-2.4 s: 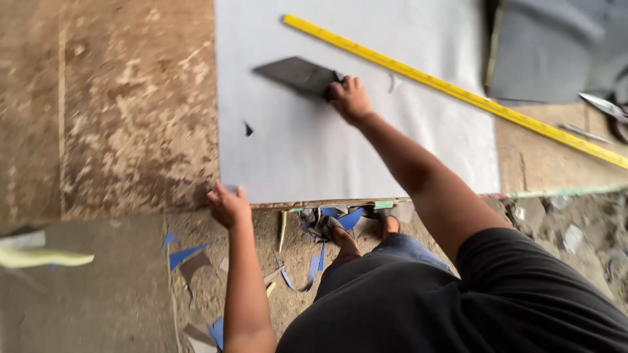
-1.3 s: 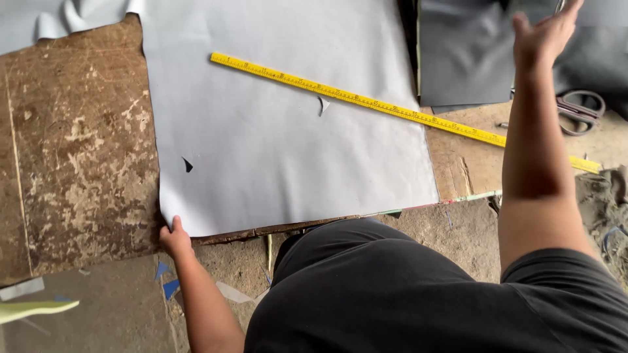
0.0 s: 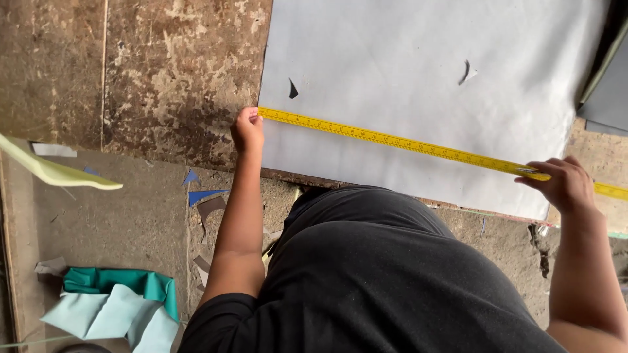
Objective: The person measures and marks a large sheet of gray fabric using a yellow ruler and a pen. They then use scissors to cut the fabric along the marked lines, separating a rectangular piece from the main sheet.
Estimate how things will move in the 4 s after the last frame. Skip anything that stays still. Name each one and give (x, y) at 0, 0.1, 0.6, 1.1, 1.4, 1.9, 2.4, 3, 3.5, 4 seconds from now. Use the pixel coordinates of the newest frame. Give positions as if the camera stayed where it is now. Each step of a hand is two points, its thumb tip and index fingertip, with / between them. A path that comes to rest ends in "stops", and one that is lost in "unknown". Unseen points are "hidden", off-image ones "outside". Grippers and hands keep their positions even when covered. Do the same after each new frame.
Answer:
long yellow ruler: (451, 154) (450, 153) (446, 143) (462, 153) (452, 153) (450, 151) (452, 153) (455, 153) (460, 155) (464, 160)
slim dark and silver pen: (530, 171) (528, 168) (552, 148) (611, 161) (593, 166) (592, 158) (592, 157) (584, 155) (450, 67) (447, 61)
right hand: (518, 181)/(526, 165) (518, 177)/(524, 161) (543, 152)/(550, 133) (608, 138)/(595, 151) (570, 153)/(572, 147) (564, 154)/(568, 153) (565, 154)/(567, 154) (563, 152)/(564, 154) (429, 72)/(429, 69) (433, 68)/(431, 66)

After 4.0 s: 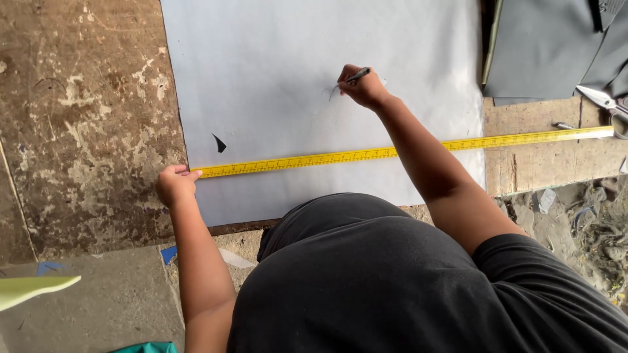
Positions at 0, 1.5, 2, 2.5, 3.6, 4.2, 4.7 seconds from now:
long yellow ruler: (407, 150) (408, 155) (395, 10) outside (412, 10) (395, 4) (429, 166)
slim dark and silver pen: (353, 77) (455, 156) (476, 12) outside outside (463, 14) (432, 223)
left hand: (200, 175)/(185, 170) (201, 177)/(186, 169) (179, 35)/(169, 27) (173, 32)/(159, 20) (174, 35)/(159, 24) (274, 92)/(274, 83) (404, 127)/(414, 103)
right hand: (343, 87)/(340, 85) (440, 157)/(439, 143) (457, 11)/(459, 2) (434, 2)/outside outside (441, 14)/(458, 1) (421, 208)/(433, 208)

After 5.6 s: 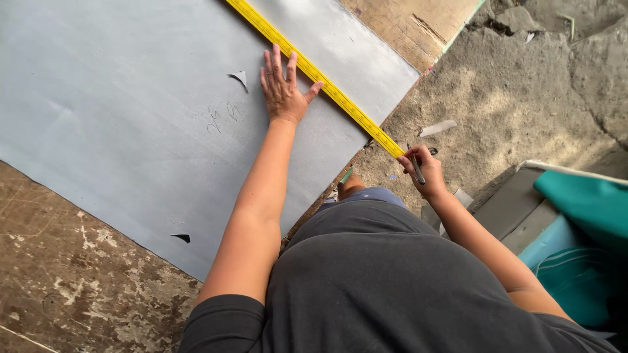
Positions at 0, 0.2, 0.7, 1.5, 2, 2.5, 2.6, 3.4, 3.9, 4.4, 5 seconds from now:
long yellow ruler: (329, 89) (320, 81) (278, 40) (280, 43) (317, 17) (315, 9) (313, 7) outside outside outside (312, 24)
slim dark and silver pen: (416, 167) (434, 142) outside (384, 99) (439, 121) (435, 118) (435, 118) hidden hidden hidden (422, 79)
left hand: (324, 82)/(293, 50) (325, 81)/(293, 49) (327, 84)/(298, 53) (324, 80)/(292, 47) (341, 31)/(309, 4) (339, 28)/outside (339, 28)/outside (340, 27)/outside (341, 27)/outside (339, 24)/outside (339, 42)/(304, 16)
right hand: (398, 159)/(406, 157) (415, 123)/(412, 121) outside (362, 103)/(370, 90) (415, 125)/(431, 121) (413, 122)/(424, 118) (413, 121)/(423, 118) unknown

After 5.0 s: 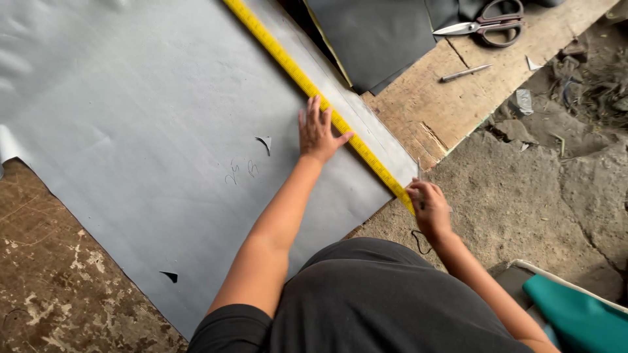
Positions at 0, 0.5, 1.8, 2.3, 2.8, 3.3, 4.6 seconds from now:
large light gray fabric sheet: (186, 137) (202, 145) (166, 157) (186, 191) (228, 184) (223, 187) (190, 239)
long yellow ruler: (334, 118) (282, 204) (282, 204) (282, 204) (282, 204) (335, 225) (195, 259)
slim dark and silver pen: (419, 179) (391, 102) hidden (285, 165) (408, 131) (320, 192) (343, 186)
left hand: (353, 134)/(329, 109) (220, 194)/(194, 192) (220, 191)/(194, 187) (235, 213)/(213, 203) (262, 313)/(252, 296) (243, 286)/(241, 287) outside
right hand: (406, 191)/(411, 185) (364, 127)/(374, 119) outside (292, 198)/(284, 192) (379, 141)/(393, 130) (322, 228)/(321, 214) (311, 217)/(330, 199)

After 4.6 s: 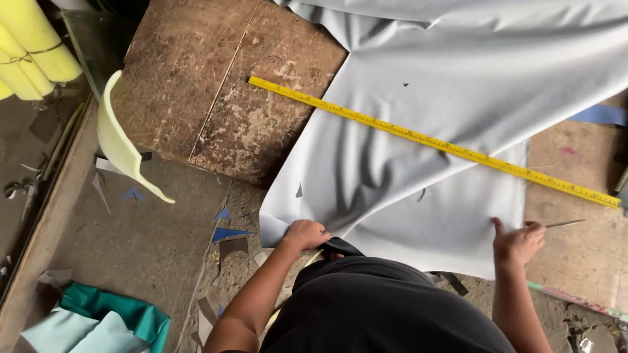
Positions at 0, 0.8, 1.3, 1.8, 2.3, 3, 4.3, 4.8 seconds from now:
large light gray fabric sheet: (412, 137) (422, 169) (438, 176) (431, 150) (430, 143) stops
long yellow ruler: (432, 142) (432, 142) (432, 142) (401, 152) (438, 128) (431, 112) (410, 115) (425, 121)
slim dark and silver pen: (557, 226) (539, 214) (622, 272) (498, 179) (560, 180) (626, 201) (413, 109) (462, 133)
left hand: (328, 234)/(316, 241) (360, 252)/(347, 257) (337, 251)/(321, 256) (333, 204)/(323, 209) (370, 100)/(347, 86) (367, 102)/(340, 81) (373, 99)/(341, 80) (344, 115)/(323, 102)
right hand: (493, 218)/(525, 223) (514, 238)/(532, 230) (575, 275)/(596, 273) (474, 195)/(483, 184) (526, 187)/(537, 181) (588, 197)/(601, 185) (416, 94)/(415, 97) (536, 168)/(544, 158)

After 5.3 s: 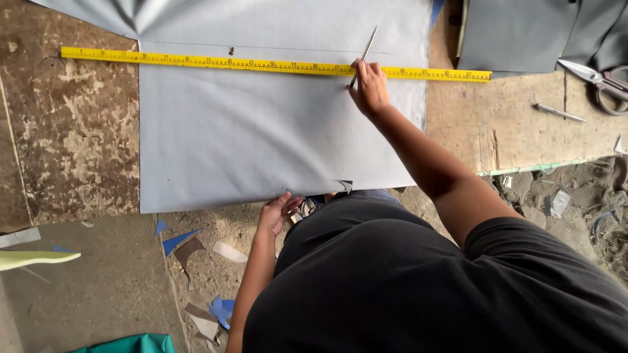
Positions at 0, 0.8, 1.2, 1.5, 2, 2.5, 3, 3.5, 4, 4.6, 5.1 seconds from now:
large light gray fabric sheet: (280, 103) (273, 107) (273, 107) (273, 107) (271, 110) (288, 119) (292, 126) (302, 120) (305, 121) (316, 121) (318, 111)
long yellow ruler: (280, 67) (363, 115) (581, 40) outside (614, 40) outside stops
slim dark and silver pen: (365, 55) (445, 137) outside outside (501, 105) (501, 105) (501, 105) hidden hidden hidden hidden
large scissors: (601, 82) (601, 82) (601, 82) (601, 82) (601, 82) (601, 82) outside (459, 96) (453, 98) (437, 98) (407, 97)
left hand: (289, 193)/(291, 197) (319, 257)/(320, 263) (377, 210)/(372, 212) (437, 150)/(436, 137) (414, 129)/(418, 115) (405, 142)/(409, 144) (423, 128)/(397, 124) (421, 106)/(403, 99) (418, 108)/(409, 112) (415, 117)/(413, 121) (411, 133)/(411, 134)
right hand: (348, 87)/(352, 70) (429, 168)/(442, 151) (587, 107)/(618, 99) (606, 92)/(618, 72) (627, 72)/(627, 64) outside outside (453, 104)/(458, 106) (449, 108)/(449, 109) (435, 110)/(438, 109) (403, 111)/(407, 108)

